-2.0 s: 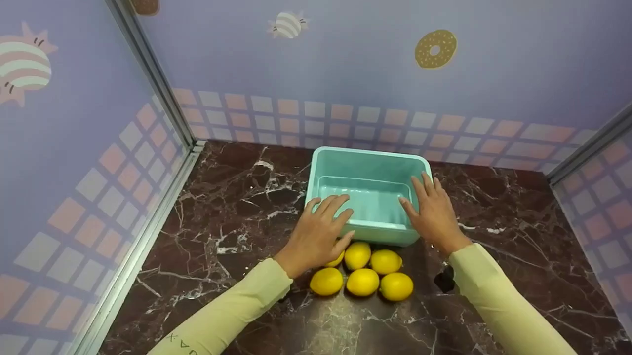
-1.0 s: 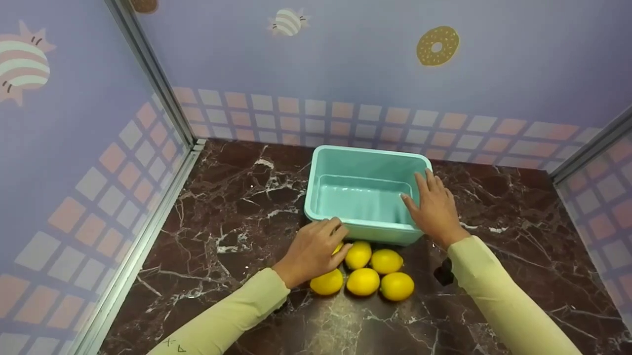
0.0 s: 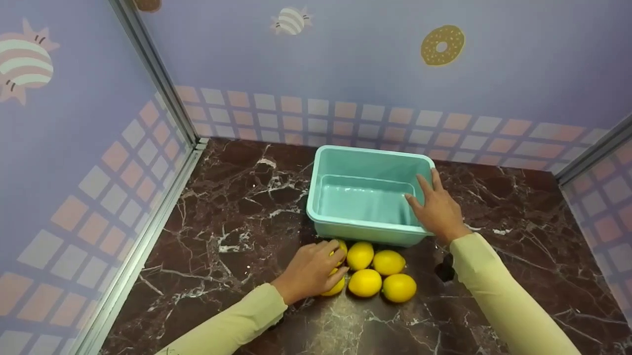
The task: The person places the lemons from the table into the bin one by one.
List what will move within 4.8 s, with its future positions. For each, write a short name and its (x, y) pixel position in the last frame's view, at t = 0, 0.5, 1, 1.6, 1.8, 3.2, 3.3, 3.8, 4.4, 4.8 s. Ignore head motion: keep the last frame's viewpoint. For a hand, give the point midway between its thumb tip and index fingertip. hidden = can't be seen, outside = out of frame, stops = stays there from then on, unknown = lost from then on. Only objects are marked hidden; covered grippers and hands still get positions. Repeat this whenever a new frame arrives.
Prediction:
yellow lemon: (331, 284) (331, 284) (333, 283) (333, 285) (334, 284) (334, 285) (334, 285) (336, 284) (336, 282) (344, 278)
left hand: (341, 258) (339, 274) (343, 280) (344, 283) (343, 283) (344, 284) (345, 284) (347, 281) (347, 279) (354, 276)
right hand: (409, 180) (406, 186) (407, 189) stops

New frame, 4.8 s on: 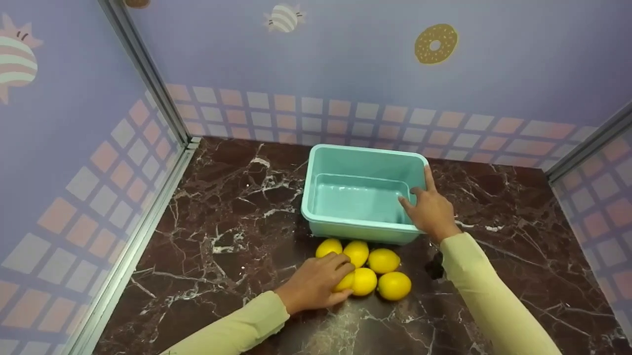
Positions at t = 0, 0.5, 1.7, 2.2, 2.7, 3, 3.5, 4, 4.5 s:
yellow lemon: (340, 278) (345, 271) (349, 263) (352, 261) (355, 257) (356, 255) (358, 252) (361, 249) (366, 247)
left hand: (349, 275) (354, 269) (359, 261) (360, 257) (362, 255) (362, 253) (366, 249) (369, 247) (373, 245)

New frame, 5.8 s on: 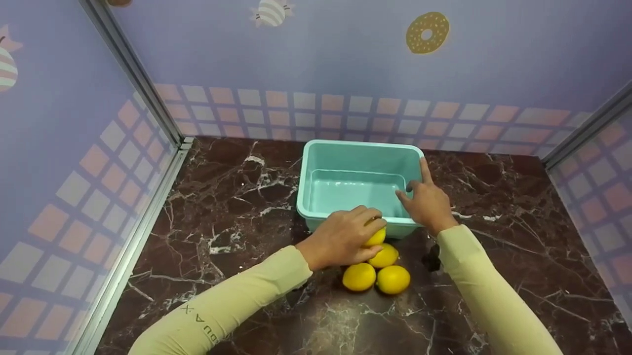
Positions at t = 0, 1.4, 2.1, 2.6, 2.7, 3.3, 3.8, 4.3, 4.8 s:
yellow lemon: (371, 234) (378, 224) (380, 219) (382, 216) (383, 215) (383, 211) (382, 207) (382, 201) (382, 197)
left hand: (380, 232) (384, 221) (386, 216) (388, 214) (389, 213) (391, 207) (391, 203) (391, 198) (389, 194)

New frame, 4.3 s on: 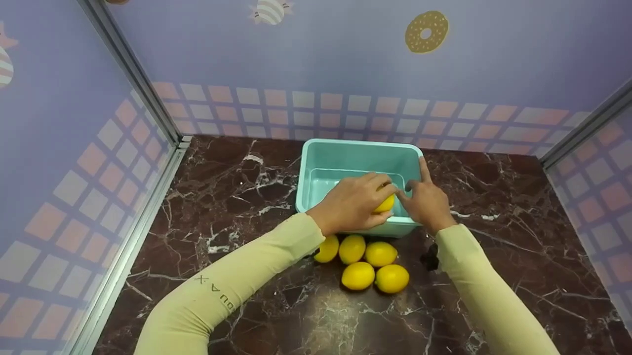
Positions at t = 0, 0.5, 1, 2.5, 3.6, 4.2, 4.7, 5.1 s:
yellow lemon: (381, 200) (380, 196) (381, 191) (387, 175) (386, 166) (390, 162) (391, 159) (388, 157)
left hand: (390, 197) (388, 193) (388, 188) (389, 176) (390, 165) (390, 164) stops

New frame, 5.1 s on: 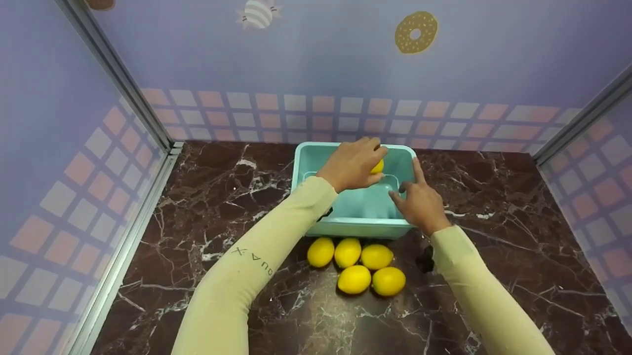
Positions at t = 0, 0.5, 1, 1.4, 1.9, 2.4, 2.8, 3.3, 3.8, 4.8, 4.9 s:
yellow lemon: (373, 164) (369, 209) stops
left hand: (380, 162) (380, 158) (378, 158) (375, 162) (370, 165) (368, 170) (367, 173) (364, 178) (361, 180) (361, 188) (361, 189)

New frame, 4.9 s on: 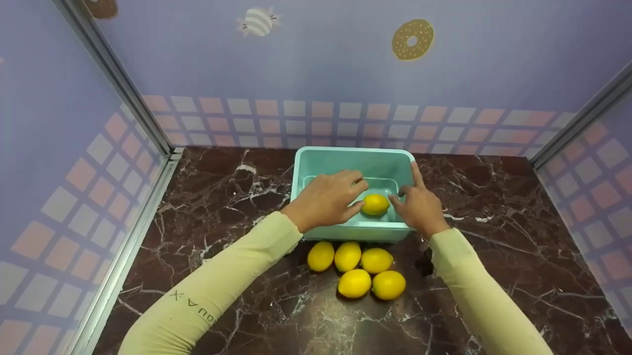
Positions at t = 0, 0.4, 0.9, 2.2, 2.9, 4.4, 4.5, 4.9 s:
left hand: (360, 193) (361, 196) (362, 202) (367, 213) (370, 219) (374, 232) (375, 234) (378, 237)

